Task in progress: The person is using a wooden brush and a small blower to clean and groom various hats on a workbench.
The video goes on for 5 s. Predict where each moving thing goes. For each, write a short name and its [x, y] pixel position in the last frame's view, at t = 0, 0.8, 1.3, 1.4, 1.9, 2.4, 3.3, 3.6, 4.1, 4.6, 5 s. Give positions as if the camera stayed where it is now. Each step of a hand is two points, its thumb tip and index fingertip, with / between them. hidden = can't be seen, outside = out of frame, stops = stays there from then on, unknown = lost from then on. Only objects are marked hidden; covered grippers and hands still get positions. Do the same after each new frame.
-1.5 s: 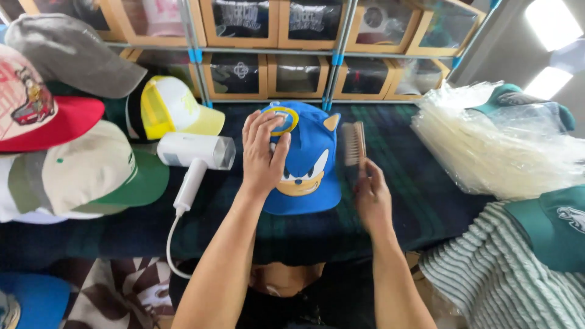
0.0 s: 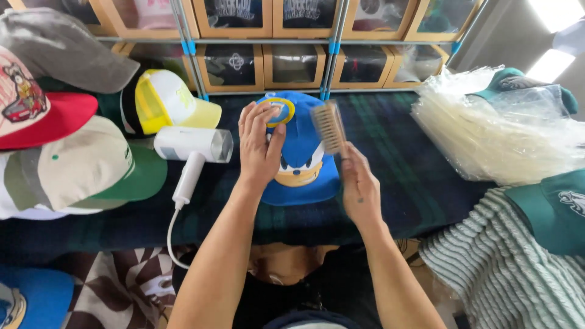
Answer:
wooden brush: [332, 133] [342, 132] [273, 186] [285, 183] [347, 179] [310, 180] [352, 126] [353, 145] [341, 121] [327, 92] [338, 110]
left hand: [283, 124]/[278, 111] [278, 125]/[279, 107] [235, 197]/[260, 203] [240, 202]/[276, 195] [273, 197]/[284, 196] [280, 199]/[282, 198] [284, 201]/[289, 192] [276, 201]/[261, 225] [291, 114]/[276, 101] [285, 118]/[273, 104] [283, 118]/[273, 106]
right hand: [348, 164]/[346, 147] [357, 163]/[356, 145] [303, 196]/[294, 187] [314, 190]/[301, 182] [380, 191]/[375, 183] [342, 186]/[337, 177] [362, 146]/[359, 146] [362, 167]/[356, 166] [347, 136]/[344, 145] [351, 122]/[348, 113] [334, 146]/[333, 154]

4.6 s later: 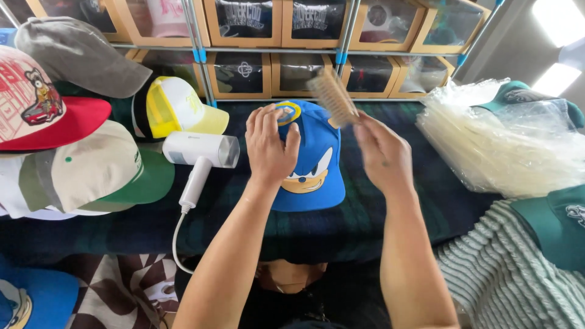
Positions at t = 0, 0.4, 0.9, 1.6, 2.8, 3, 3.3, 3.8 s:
wooden brush: [336, 101] [346, 118] [358, 139] [362, 118] [338, 115] [347, 146] [351, 147] hidden
left hand: [294, 125]/[283, 111] [292, 125]/[283, 113] [290, 126]/[282, 115] [322, 122]/[325, 90] [326, 146]/[329, 139] stops
right hand: [359, 130]/[356, 122] [340, 153]/[340, 161] [375, 171]/[372, 158] [374, 136]/[369, 132] [357, 144]/[352, 131] [356, 159]/[350, 151] [357, 171]/[354, 160] [340, 129]/[332, 133]

